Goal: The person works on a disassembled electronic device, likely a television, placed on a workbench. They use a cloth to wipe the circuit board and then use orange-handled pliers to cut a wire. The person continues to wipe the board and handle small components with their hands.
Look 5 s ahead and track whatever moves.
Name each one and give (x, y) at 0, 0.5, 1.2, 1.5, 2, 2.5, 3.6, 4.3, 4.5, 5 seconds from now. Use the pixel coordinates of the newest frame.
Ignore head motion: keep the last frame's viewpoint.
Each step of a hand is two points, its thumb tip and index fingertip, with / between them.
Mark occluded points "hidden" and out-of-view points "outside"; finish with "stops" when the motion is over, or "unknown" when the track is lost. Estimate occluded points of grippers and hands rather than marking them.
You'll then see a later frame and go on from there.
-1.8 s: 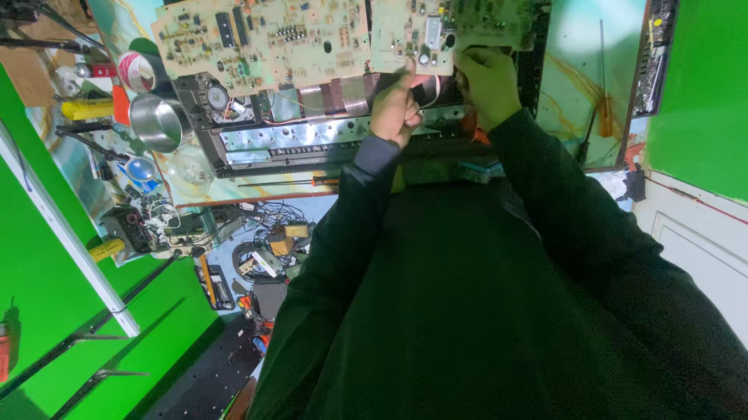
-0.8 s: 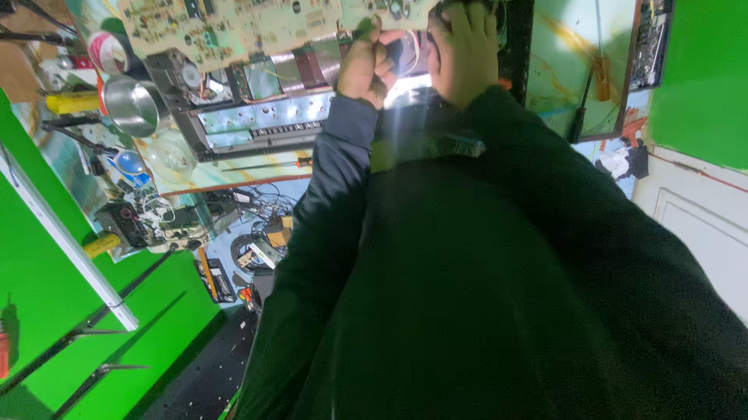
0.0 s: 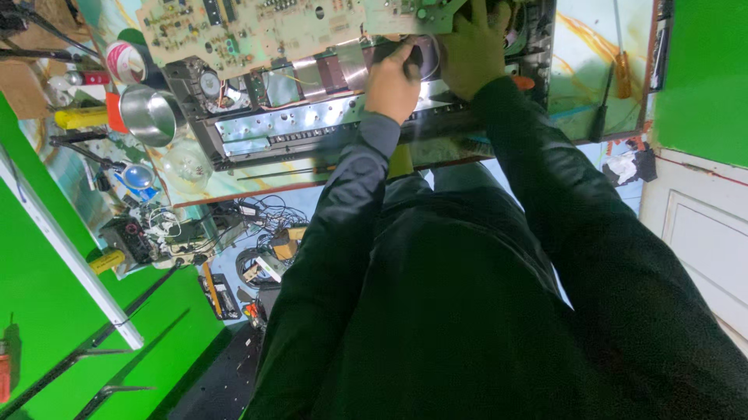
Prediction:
smaller beige circuit board: (423, 12) (435, 0) outside outside outside outside stops
tiny dark screws: hidden hidden hidden hidden hidden hidden (412, 120) (400, 127) (371, 161) (301, 244)
left hand: (411, 64)/(413, 38) (412, 62)/(410, 38) (409, 56)/(410, 37) (411, 54)/(412, 35) (411, 52)/(415, 33) (401, 58)/(427, 56) (364, 71)/(425, 35) (350, 69)/(415, 26) (343, 75)/(414, 35) (228, 208)/(276, 172)
right hand: (440, 47)/(434, 24) (438, 43)/(438, 15) (433, 55)/(428, 20) (434, 51)/(429, 15) (435, 57)/(429, 19) (446, 76)/(438, 34) (428, 108)/(433, 89) (416, 127)/(417, 111) (405, 151)/(401, 133) (319, 260)/(304, 251)

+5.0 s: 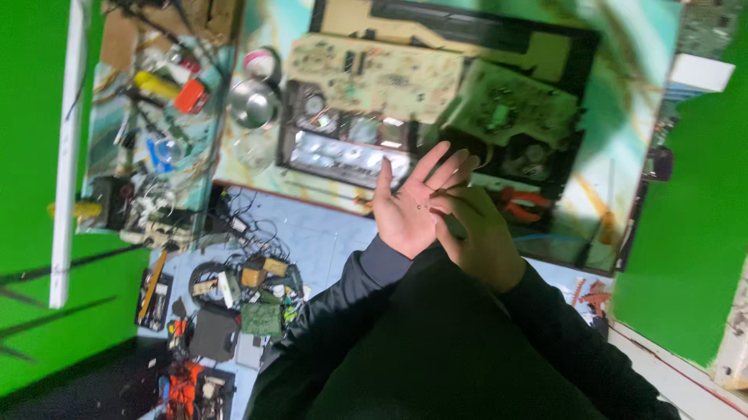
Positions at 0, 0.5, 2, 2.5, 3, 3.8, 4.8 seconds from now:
tiny dark screws: (420, 207) (255, 302) hidden hidden hidden hidden hidden
left hand: (382, 158)/(447, 144) (231, 265)/(263, 243) (183, 91)/(220, 86) (193, 77)/(230, 86) (251, 122)/(261, 125) (249, 122)/(250, 129) (426, 148)/(423, 151)
right hand: (434, 220)/(434, 204) (255, 302)/(250, 294) (200, 125)/(195, 115) (186, 110)/(191, 102) (257, 135)/(259, 130) (257, 127)/(258, 133) (445, 169)/(440, 175)

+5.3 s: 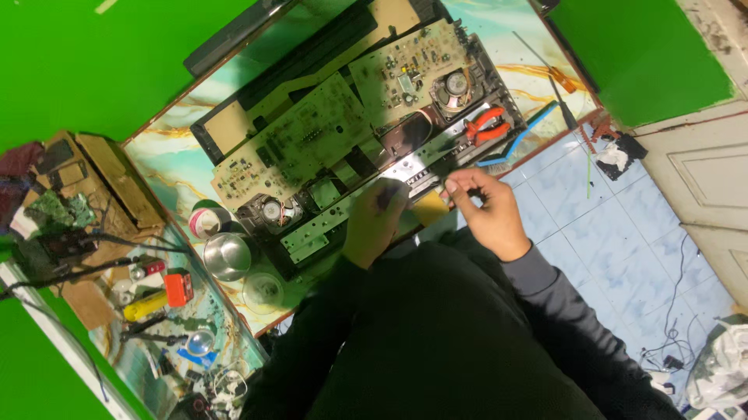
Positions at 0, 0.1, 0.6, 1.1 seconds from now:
smaller beige circuit board: (409, 68) (409, 68) (404, 92) (409, 111)
left hand: (405, 192)/(407, 191) (408, 172)/(408, 170) (393, 123)/(383, 107) (399, 147)/(392, 151)
right hand: (449, 186)/(447, 184) (457, 160)/(455, 158) (417, 100)/(415, 93) (408, 111)/(414, 107)

